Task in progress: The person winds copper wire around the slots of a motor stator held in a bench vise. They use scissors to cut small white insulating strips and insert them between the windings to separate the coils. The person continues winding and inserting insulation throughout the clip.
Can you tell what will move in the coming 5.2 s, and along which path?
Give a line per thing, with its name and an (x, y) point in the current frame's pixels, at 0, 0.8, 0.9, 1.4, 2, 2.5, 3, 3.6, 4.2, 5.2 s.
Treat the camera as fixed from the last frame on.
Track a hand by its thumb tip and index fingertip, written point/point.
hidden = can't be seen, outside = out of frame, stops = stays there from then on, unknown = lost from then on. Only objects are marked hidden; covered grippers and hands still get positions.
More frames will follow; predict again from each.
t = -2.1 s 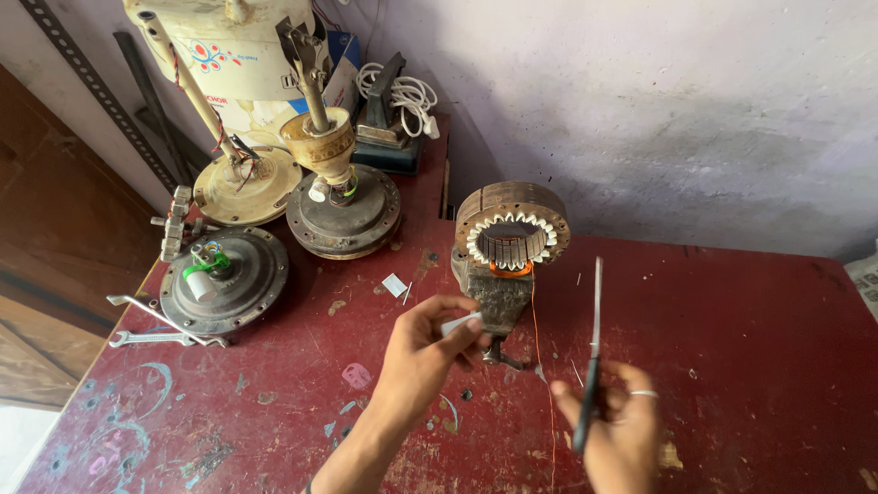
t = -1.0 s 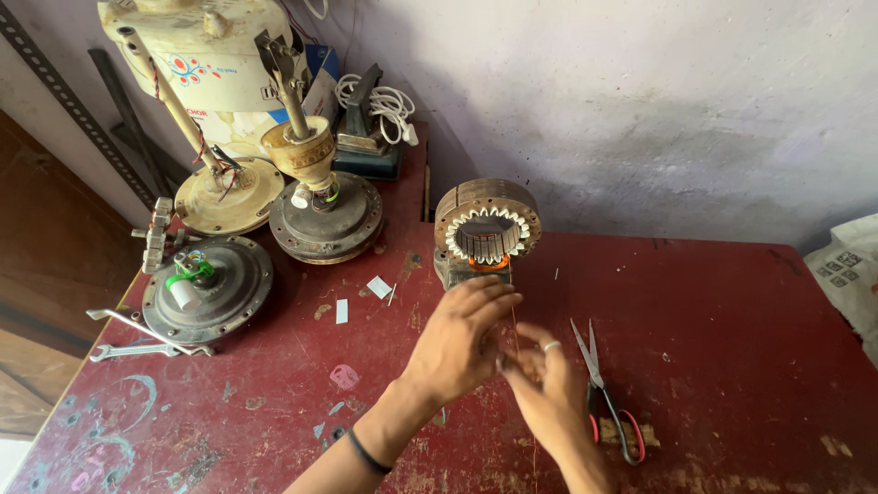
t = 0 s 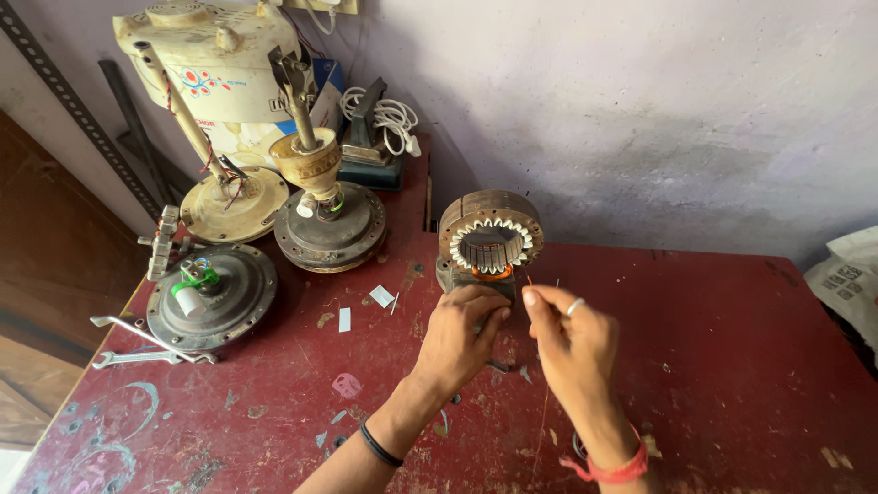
thin copper wire: (530, 285) (506, 251) (505, 249) (479, 231) (480, 262) (469, 313) (478, 323) (459, 298) (454, 276) (452, 233)
left hand: (505, 313)/(505, 301) (482, 285)/(470, 282) (482, 286)/(468, 284) (436, 179)/(475, 214) (458, 192)/(488, 215) (446, 204)/(480, 212) (444, 227)/(456, 240) (462, 274)/(476, 245) (479, 267)/(477, 239) (477, 272)/(476, 230)
right hand: (530, 295)/(529, 286) (521, 272)/(521, 262) (519, 272)/(527, 263) (504, 246)/(508, 243) (490, 293)/(501, 274) (480, 293)/(481, 272) (485, 285)/(486, 276) (483, 285)/(490, 276) (500, 270)/(525, 267) (479, 274)/(477, 265)

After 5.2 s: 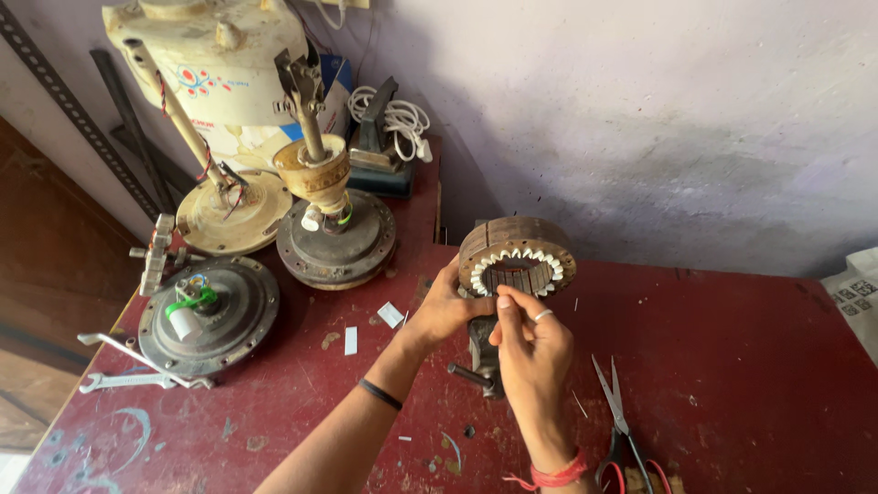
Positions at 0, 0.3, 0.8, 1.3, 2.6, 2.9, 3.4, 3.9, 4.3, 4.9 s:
thin copper wire: (497, 295) (508, 312) (515, 323) (531, 307) (522, 282) (521, 281) (535, 278) (536, 277) (531, 280) (494, 359)
left hand: (499, 303)/(497, 254) (502, 304)/(489, 253) (504, 321)/(473, 313) (516, 320)/(506, 311) (535, 325)/(507, 333) (520, 312)/(506, 306) (536, 317)/(530, 303) (535, 318)/(535, 302) (527, 320)/(518, 310) (484, 325)/(476, 317)
right hand: (502, 307)/(499, 294) (499, 323)/(510, 307) (532, 314)/(566, 245) (531, 307)/(554, 241) (521, 250)/(511, 242) (526, 243)/(514, 234) (525, 242)/(510, 231) (526, 243)/(507, 231) (525, 242)/(503, 231) (572, 301)/(568, 247)

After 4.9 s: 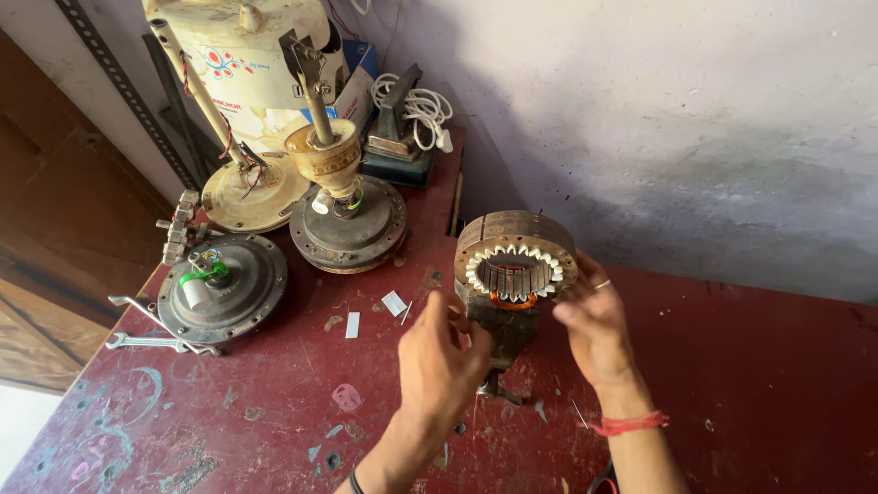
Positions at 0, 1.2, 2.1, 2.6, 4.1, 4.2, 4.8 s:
white insulating strip: (353, 325) (353, 325) (353, 325) hidden (381, 391) (383, 398) (451, 380)
left hand: (465, 327)/(458, 318) (455, 279)/(466, 213) (495, 318)/(503, 258) (478, 310)/(500, 250) (366, 392)/(374, 371) (378, 389)/(381, 378) (448, 384)/(456, 374)
right hand: (559, 310)/(564, 253) (516, 309)/(529, 257) (522, 316)/(534, 262) (364, 423)/(370, 403) (380, 409)/(384, 381) (377, 405)/(387, 375) (453, 406)/(457, 381)

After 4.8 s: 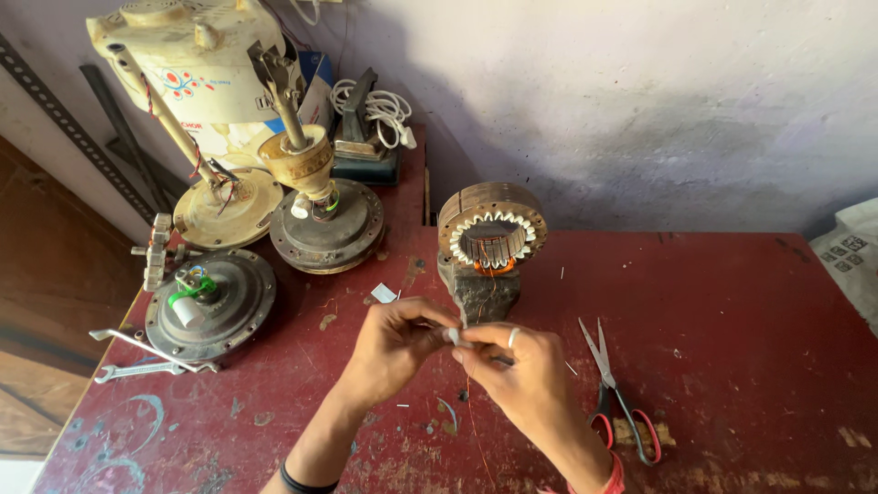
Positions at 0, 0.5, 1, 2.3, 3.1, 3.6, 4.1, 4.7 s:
white insulating strip: (454, 336) (489, 314) (494, 313) (496, 325) (502, 342) (521, 314) (514, 277) (505, 275)
left hand: (453, 337)/(459, 327) (491, 324)/(487, 296) (493, 318)/(498, 297) (481, 324)/(488, 328) (469, 349)/(483, 344) (474, 331)/(462, 313) (405, 309)/(401, 297) (414, 265)/(426, 226)
right hand: (461, 355)/(460, 334) (495, 338)/(498, 302) (505, 323)/(496, 308) (507, 333)/(503, 320) (502, 347)/(496, 341) (526, 323)/(528, 315) (515, 277)/(522, 275) (509, 269)/(530, 288)

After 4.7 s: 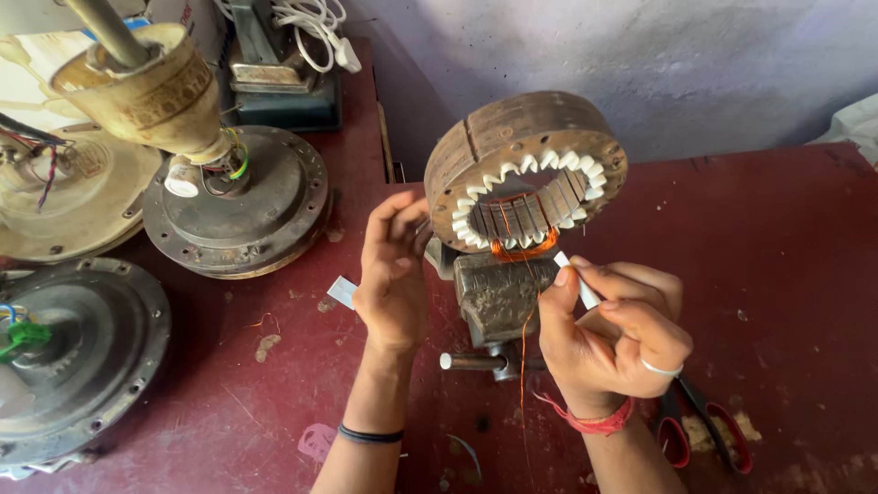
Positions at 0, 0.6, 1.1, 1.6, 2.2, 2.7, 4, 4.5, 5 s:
white insulating strip: (578, 281) (581, 280) (579, 282) (560, 284) (562, 280) (550, 277) (542, 258) (554, 271) (541, 251)
left hand: (395, 261)/(410, 195) (524, 267)/(400, 152) (534, 269)/(377, 158) (533, 269)/(373, 151) (533, 268)/(383, 147) (527, 266)/(384, 144) (521, 269)/(407, 147) (517, 263)/(423, 152) (518, 262)/(427, 155)
right hand: (562, 262)/(614, 299) (576, 264)/(623, 298) (578, 264)/(615, 296) (550, 267)/(583, 298) (549, 262)/(586, 297) (537, 255)/(563, 282) (544, 260)/(567, 258) (549, 289)/(578, 261) (542, 266)/(556, 254)

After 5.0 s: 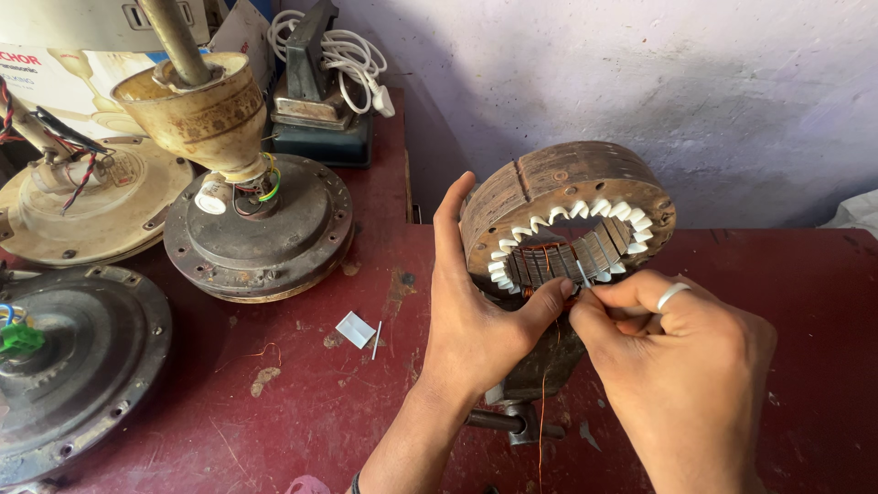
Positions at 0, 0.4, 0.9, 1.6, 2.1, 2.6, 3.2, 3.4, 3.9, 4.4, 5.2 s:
white insulating strip: (584, 277) (588, 286) (582, 283) (577, 271) (574, 264) stops
left hand: (567, 287)/(472, 175) (570, 288)/(471, 174) (576, 292)/(463, 174) (572, 292)/(474, 175) (566, 312)/(487, 176) (566, 309)/(494, 178) (562, 307)/(497, 185) (565, 309)/(499, 186) (564, 306)/(494, 183) (563, 306)/(490, 183) (556, 314)/(491, 179)
right hand: (589, 292)/(603, 280) (607, 328)/(638, 277) (586, 307)/(635, 202) (580, 295)/(632, 201) (585, 290)/(622, 206) (586, 292)/(611, 201) (585, 289)/(593, 209) (579, 283)/(597, 206) (577, 283)/(587, 224) (581, 293)/(585, 210) (587, 291)/(586, 209)

